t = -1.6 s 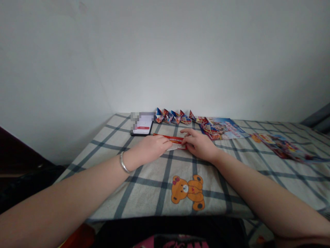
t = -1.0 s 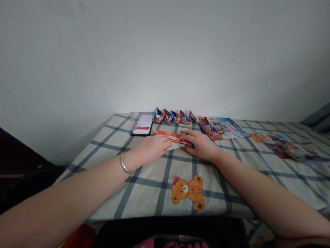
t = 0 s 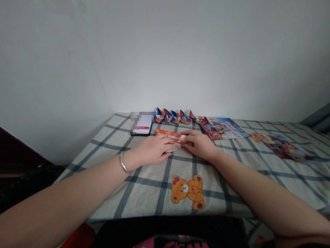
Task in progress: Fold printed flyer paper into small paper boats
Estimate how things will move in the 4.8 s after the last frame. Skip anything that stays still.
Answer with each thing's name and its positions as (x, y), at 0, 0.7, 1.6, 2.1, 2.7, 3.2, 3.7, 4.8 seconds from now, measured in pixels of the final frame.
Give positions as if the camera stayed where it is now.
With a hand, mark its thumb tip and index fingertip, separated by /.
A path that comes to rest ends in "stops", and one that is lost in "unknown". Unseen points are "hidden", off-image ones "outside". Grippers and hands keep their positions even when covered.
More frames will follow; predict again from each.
left hand: (169, 154)/(177, 148) (170, 154)/(178, 149) (176, 157)/(181, 147) (174, 158)/(179, 148) (171, 158)/(177, 151) (169, 154)/(175, 148) (162, 142)/(172, 137) (162, 145)/(166, 142)
right hand: (183, 145)/(181, 145) (182, 145)/(184, 144) (182, 144)/(182, 141) (184, 144)/(180, 136) (188, 143)/(183, 133) (185, 145)/(182, 143) (183, 145)/(179, 143) (186, 142)/(185, 142)

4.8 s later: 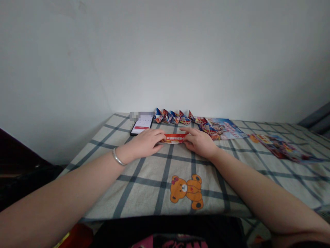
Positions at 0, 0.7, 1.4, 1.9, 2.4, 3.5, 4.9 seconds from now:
left hand: (162, 145)/(165, 142) (163, 140)/(162, 139) (166, 143)/(168, 134) (165, 144)/(169, 143) (171, 157)/(178, 150) (168, 158)/(176, 154) (171, 161)/(178, 155)
right hand: (185, 142)/(184, 143) (187, 140)/(184, 140) (184, 143)/(181, 134) (185, 142)/(183, 142) (185, 143)/(183, 143) (183, 151)/(179, 153) (179, 150)/(179, 151)

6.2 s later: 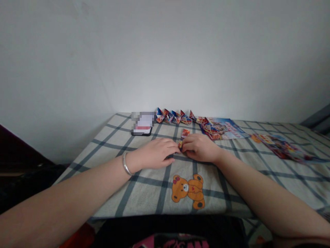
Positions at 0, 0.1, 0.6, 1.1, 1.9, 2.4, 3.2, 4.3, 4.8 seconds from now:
left hand: (174, 160)/(180, 154) (174, 160)/(179, 154) (173, 160)/(177, 156) (172, 160)/(175, 156) (173, 159)/(176, 156) (173, 157)/(180, 152) (167, 148)/(172, 150) (171, 152)/(172, 144) (170, 145)/(172, 142)
right hand: (186, 151)/(183, 155) (187, 150)/(184, 154) (190, 150)/(187, 153) (191, 149)/(188, 151) (189, 150)/(186, 151) (189, 143)/(184, 133) (191, 142)/(183, 138) (183, 146)/(182, 148) (182, 151)/(180, 146)

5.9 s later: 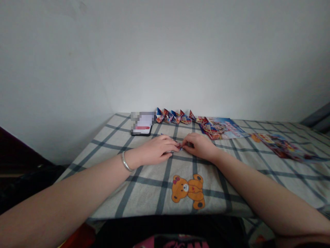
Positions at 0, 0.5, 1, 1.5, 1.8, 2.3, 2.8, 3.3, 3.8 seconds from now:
left hand: (171, 154)/(179, 152) (173, 157)/(181, 151) (176, 158)/(182, 150) (174, 159)/(181, 151) (173, 158)/(179, 152) (171, 155)/(177, 150) (171, 150)/(176, 137) (171, 151)/(176, 138) (171, 148)/(180, 135)
right hand: (184, 146)/(183, 147) (185, 145)/(183, 146) (186, 150)/(184, 152) (191, 150)/(188, 152) (193, 149)/(189, 152) (188, 148)/(190, 148) (184, 147)/(185, 146) (183, 148)/(183, 145) (183, 147)/(185, 148)

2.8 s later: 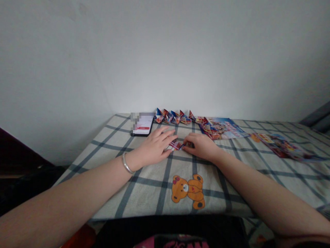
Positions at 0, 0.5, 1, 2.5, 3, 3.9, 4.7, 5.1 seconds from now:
left hand: (170, 150)/(176, 137) (171, 151)/(175, 139) (170, 148)/(180, 135) (172, 140)/(172, 125) (175, 147)/(178, 131) (172, 145)/(177, 129) (167, 142)/(179, 135) (167, 144)/(178, 142)
right hand: (184, 147)/(185, 146) (183, 148)/(182, 145) (183, 147)/(185, 148) (178, 146)/(176, 144) (181, 141)/(178, 139) (182, 143)/(183, 140) (187, 144)/(179, 135) (188, 146)/(180, 144)

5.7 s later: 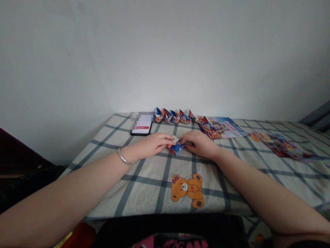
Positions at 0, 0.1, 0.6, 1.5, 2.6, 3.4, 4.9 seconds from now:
partly folded printed flyer: (175, 146) (175, 146) (175, 146) (175, 144) (176, 138) (176, 138) (177, 145)
left hand: (166, 145)/(175, 146) (166, 145)/(175, 146) (165, 146)/(176, 148) (165, 147)/(173, 147) (167, 151)/(175, 141) (169, 152)/(175, 144) (170, 149)/(177, 142)
right hand: (186, 145)/(180, 146) (186, 145)/(180, 146) (185, 145)/(180, 147) (175, 155)/(181, 146) (187, 141)/(180, 143) (188, 140)/(180, 141) (185, 144)/(179, 141)

